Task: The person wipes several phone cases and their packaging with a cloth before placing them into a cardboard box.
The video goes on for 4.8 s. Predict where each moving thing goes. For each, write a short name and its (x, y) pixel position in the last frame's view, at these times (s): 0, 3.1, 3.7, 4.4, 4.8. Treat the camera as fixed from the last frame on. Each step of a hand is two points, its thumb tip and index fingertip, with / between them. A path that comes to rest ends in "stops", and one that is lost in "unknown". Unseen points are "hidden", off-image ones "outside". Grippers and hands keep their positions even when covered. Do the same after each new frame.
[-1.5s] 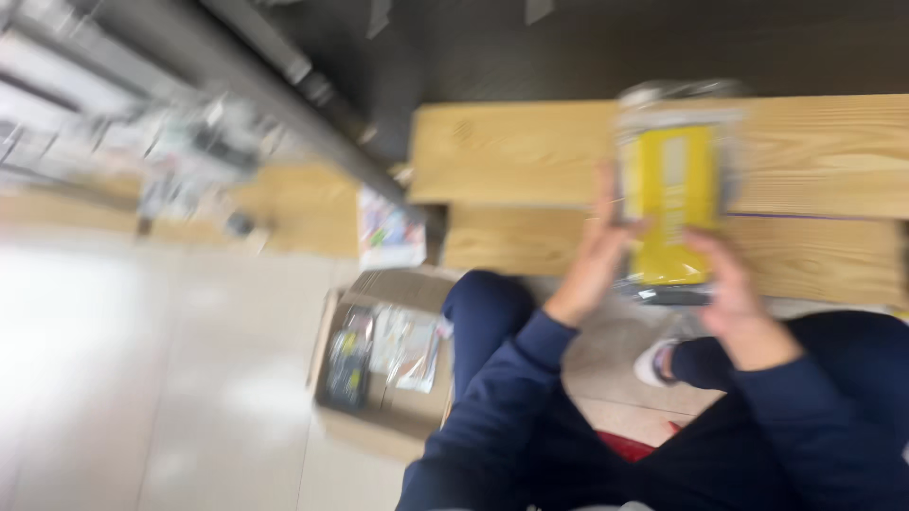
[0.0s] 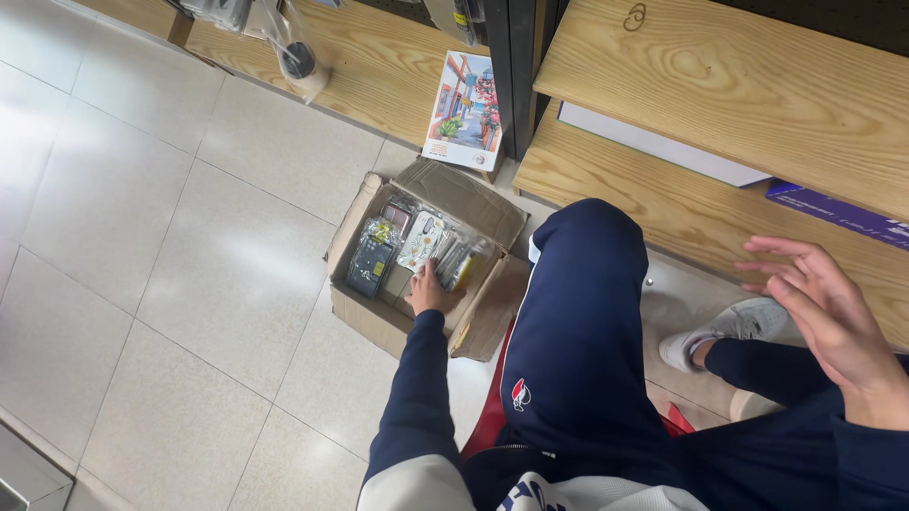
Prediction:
bundle of packaged phone cases with a brown case on top: hidden outside outside outside (888, 129)

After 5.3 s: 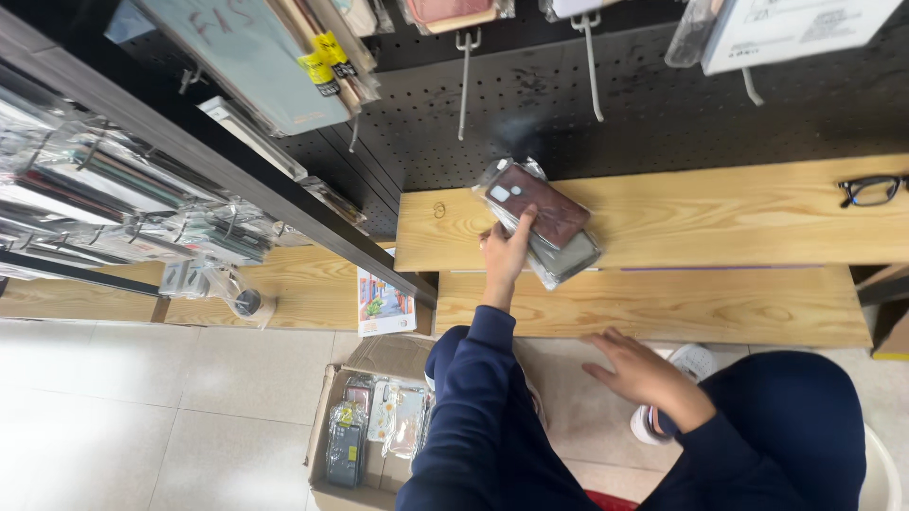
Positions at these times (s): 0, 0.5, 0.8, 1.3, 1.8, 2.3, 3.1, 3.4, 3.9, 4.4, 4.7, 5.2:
gray cloth: hidden hidden hidden (793, 451) (780, 445) (805, 456) (853, 476) (868, 483) (865, 492) (844, 484) (835, 473) outside
left hand: (539, 205)/(513, 221) (495, 247)/(476, 243) (531, 309)/(534, 317) (565, 326)/(570, 325) (576, 323)/(574, 323) (577, 323)/(573, 323) (582, 325)/(577, 325) (580, 325)/(575, 325) (576, 325)/(575, 324) (579, 327)/(576, 326) (654, 325)/(669, 333) outside
right hand: (586, 365)/(582, 340) (846, 327)/(846, 313) (895, 454)/(898, 444) (771, 468)/(808, 484) (751, 451)/(763, 447) (749, 478)/(742, 481) (838, 466)/(824, 461) (843, 455)/(833, 474) (862, 478)/(838, 491) (907, 500)/(834, 478) (851, 451)/(837, 454) (899, 487)/outside

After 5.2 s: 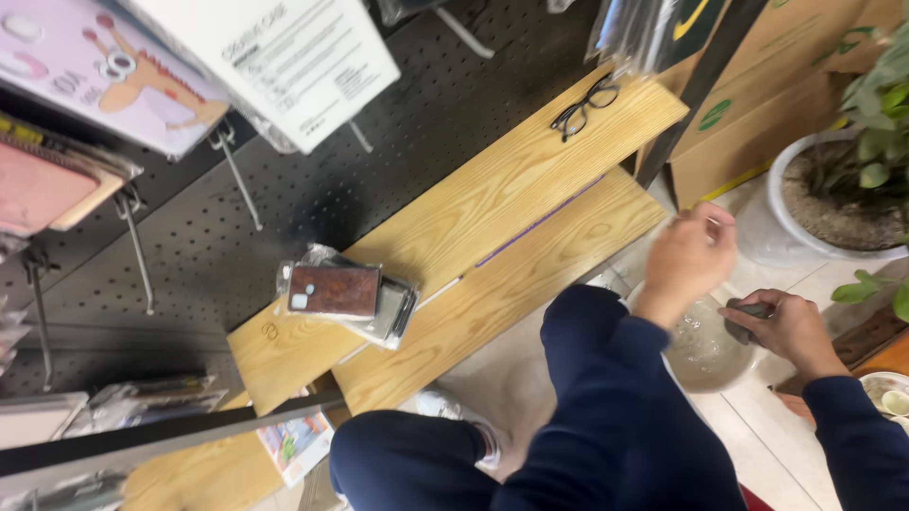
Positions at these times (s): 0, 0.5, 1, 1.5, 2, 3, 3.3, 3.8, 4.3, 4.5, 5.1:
gray cloth: (744, 319) (790, 299) (767, 361) (749, 322) (797, 358) (738, 321) (737, 324) (789, 342) (739, 320) (731, 310) (741, 311)
left hand: (720, 238)/(726, 232) (775, 315)/(759, 297) (742, 344)/(807, 321) (717, 327)/(725, 324) (774, 333)/(784, 323) (733, 331)/(729, 320) (722, 345)/(726, 346) (738, 341)/(764, 304) (707, 314)/(720, 318) (712, 320)/(715, 312) (742, 322)/(734, 311)
right hand: (720, 316)/(738, 317) (798, 275)/(791, 289) (743, 359)/(725, 362) (749, 335)/(748, 333) (787, 360)/(743, 349) (757, 329)/(734, 297) (745, 328)/(723, 288) (770, 344)/(734, 321) (742, 326)/(724, 311) (739, 326)/(727, 300) (746, 314)/(738, 298)

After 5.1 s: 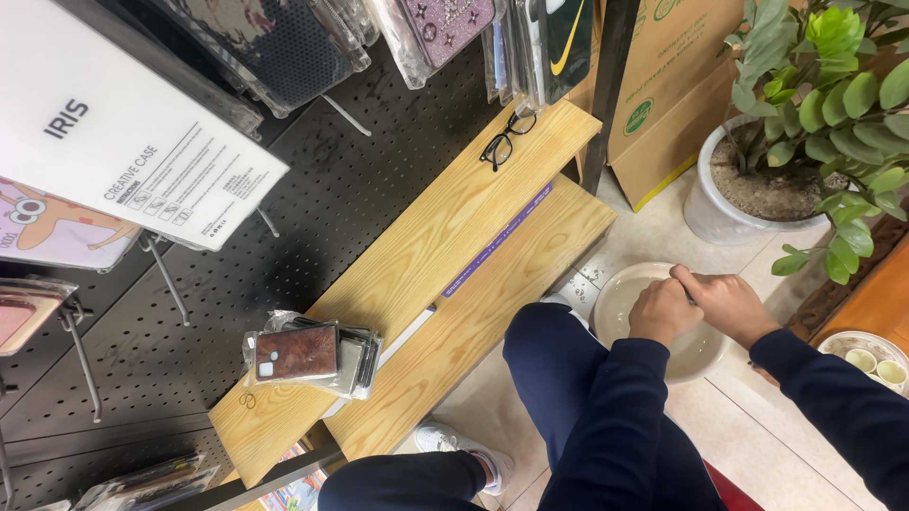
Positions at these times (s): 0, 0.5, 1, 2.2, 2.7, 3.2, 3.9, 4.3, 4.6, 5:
gray cloth: (689, 297) (691, 292) (713, 293) (709, 296) (704, 302) (724, 294) (701, 299) (702, 303) (711, 292) (717, 340)
left hand: (685, 309)/(680, 299) (690, 308)/(683, 315) (672, 299)/(683, 283) (697, 301)/(695, 305) (713, 327)/(709, 334) (702, 290)/(706, 287) (691, 305)/(691, 312) (705, 324)/(700, 333) (681, 302)/(681, 287) (698, 288)/(699, 295)
right hand: (699, 297)/(687, 284) (708, 297)/(692, 279) (692, 309)/(668, 264) (715, 294)/(699, 283) (702, 294)/(695, 292) (718, 314)/(699, 285) (710, 304)/(703, 282) (698, 304)/(692, 280) (705, 307)/(683, 281) (691, 331)/(693, 352)

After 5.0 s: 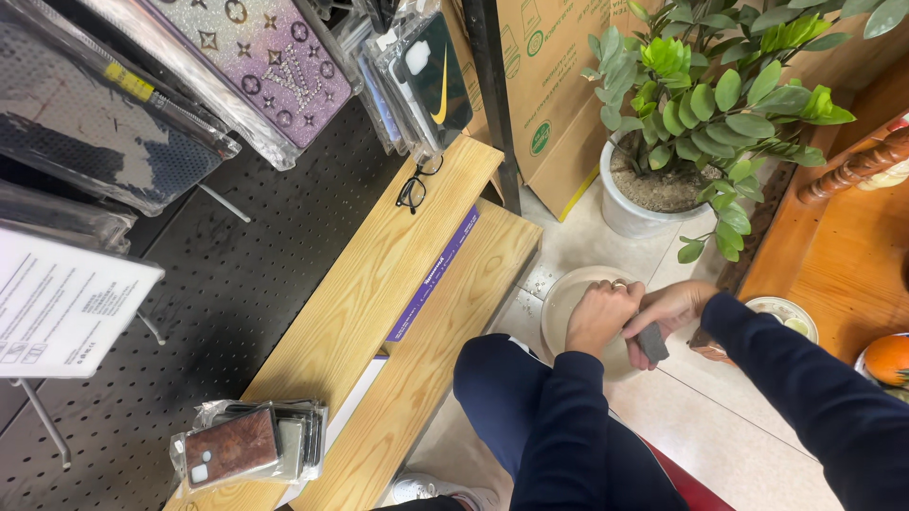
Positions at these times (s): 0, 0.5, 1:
gray cloth: (648, 338) (619, 301) (617, 316)
left hand: (621, 292)/(623, 298) (605, 303)/(605, 303) (613, 324)/(605, 321)
right hand: (623, 335)/(630, 353) (618, 306)/(623, 303) (623, 321)/(617, 314)

